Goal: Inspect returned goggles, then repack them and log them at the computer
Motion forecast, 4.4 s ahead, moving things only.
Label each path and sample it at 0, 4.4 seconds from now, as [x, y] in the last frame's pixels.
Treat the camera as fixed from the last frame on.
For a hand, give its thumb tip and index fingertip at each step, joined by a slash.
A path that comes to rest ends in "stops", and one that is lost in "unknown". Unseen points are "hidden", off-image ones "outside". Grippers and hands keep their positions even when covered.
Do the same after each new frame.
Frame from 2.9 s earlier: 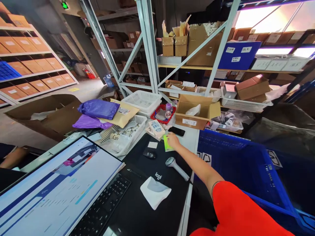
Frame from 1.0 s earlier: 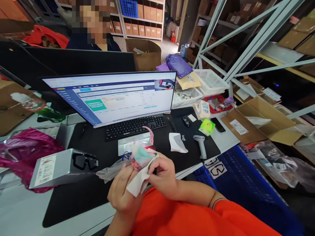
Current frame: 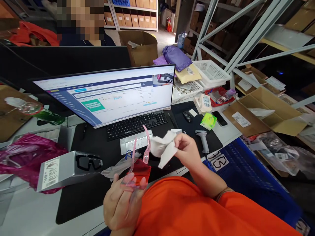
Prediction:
pink-framed goggles with mirrored lens: [137, 173] [112, 170]
grey microfiber cloth: [175, 132] [216, 74]
white cleaning wipe: [164, 147] [220, 124]
left hand: [141, 177]/[136, 188] [116, 176]/[108, 183]
right hand: [167, 150]/[176, 148] [244, 45]/[236, 56]

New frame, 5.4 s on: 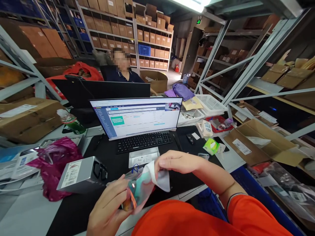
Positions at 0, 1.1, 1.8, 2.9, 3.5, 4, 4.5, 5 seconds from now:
pink-framed goggles with mirrored lens: [138, 188] [139, 182] [127, 178] [143, 177] [131, 184] [139, 179] [142, 178] [142, 177]
grey microfiber cloth: [158, 175] [149, 171] [167, 153] [157, 177] [183, 150] [154, 171] [150, 180] [151, 171]
left hand: [132, 198]/[131, 199] [132, 190]/[135, 190] [129, 184]/[124, 192] [141, 185]/[140, 187] [128, 190]/[124, 190] [133, 188]/[130, 192] [130, 181]/[134, 181] [134, 178]/[138, 177]
right hand: [160, 172]/[159, 179] [147, 165]/[155, 163] [177, 156]/[179, 156] [155, 166]/[166, 165] [183, 139]/[183, 144] [161, 160]/[156, 175] [152, 170]/[156, 167] [155, 171]/[161, 165]

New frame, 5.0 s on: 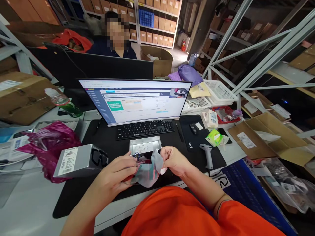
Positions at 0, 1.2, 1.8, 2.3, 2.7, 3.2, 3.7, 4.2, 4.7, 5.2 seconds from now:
pink-framed goggles with mirrored lens: [143, 174] [131, 184] [127, 193] [127, 192] [129, 188] [133, 184] [136, 170] [127, 172] [126, 168] [125, 170]
grey microfiber cloth: [153, 167] [164, 157] [174, 157] [174, 158] [174, 157] [153, 174] [149, 156] [161, 139] [163, 162] [140, 160]
left hand: [133, 174]/[137, 174] [117, 184]/[118, 186] [107, 191]/[117, 179] [112, 187]/[116, 184] [117, 186]/[117, 187] [123, 181]/[123, 185] [125, 173]/[123, 174] [120, 174]/[114, 180] [124, 170]/[118, 177] [124, 176]/[121, 182]
right hand: [157, 169]/[163, 160] [177, 152]/[173, 142] [182, 154]/[180, 150] [184, 156]/[179, 152] [182, 156]/[178, 152] [154, 187]/[157, 167] [149, 164]/[161, 154] [170, 140]/[180, 139] [166, 163]/[175, 159] [135, 174]/[151, 164]

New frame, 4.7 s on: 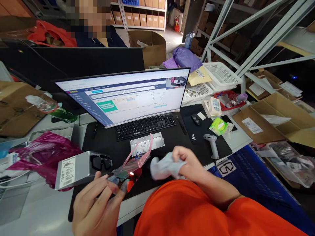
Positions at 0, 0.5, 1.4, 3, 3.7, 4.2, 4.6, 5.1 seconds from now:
pink-framed goggles with mirrored lens: [127, 177] [124, 183] [134, 180] [134, 153] [141, 160] [132, 160] [128, 163] [132, 170]
grey microfiber cloth: [166, 167] [138, 173] [155, 181] [154, 159] [154, 172] [164, 173] [162, 173] [153, 181]
left hand: [125, 180]/[118, 191] [126, 184]/[122, 194] [132, 184]/[129, 192] [123, 183]/[109, 175] [151, 177]/[157, 179] [143, 180]/[149, 183] [141, 189]/[146, 188] [140, 190]/[146, 196]
right hand: [169, 169]/[179, 161] [132, 195]/[152, 173] [146, 188]/[165, 168] [151, 165]/[166, 151] [152, 170]/[165, 170] [160, 184]/[163, 169] [159, 186]/[161, 171] [148, 198]/[158, 175]

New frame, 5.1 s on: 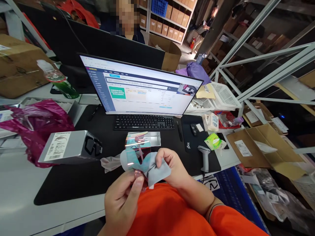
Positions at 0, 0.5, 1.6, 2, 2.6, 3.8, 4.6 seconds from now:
pink-framed goggles with mirrored lens: [137, 156] [136, 153] [134, 151] [133, 152] [136, 150] [136, 150] [145, 148]
grey microfiber cloth: [156, 170] [152, 174] [148, 162] [149, 162] [150, 158] [150, 178] [158, 168]
left hand: [140, 177]/[144, 185] [139, 174]/[141, 179] [137, 175]/[139, 186] [138, 174]/[140, 183] [139, 171]/[141, 181] [139, 173]/[140, 183] [139, 170]/[140, 183]
right hand: [152, 183]/[159, 168] [141, 188]/[158, 181] [155, 171]/[141, 178] [156, 173]/[141, 180] [157, 172]/[142, 175] [148, 179]/[151, 166] [163, 153]/[157, 147]

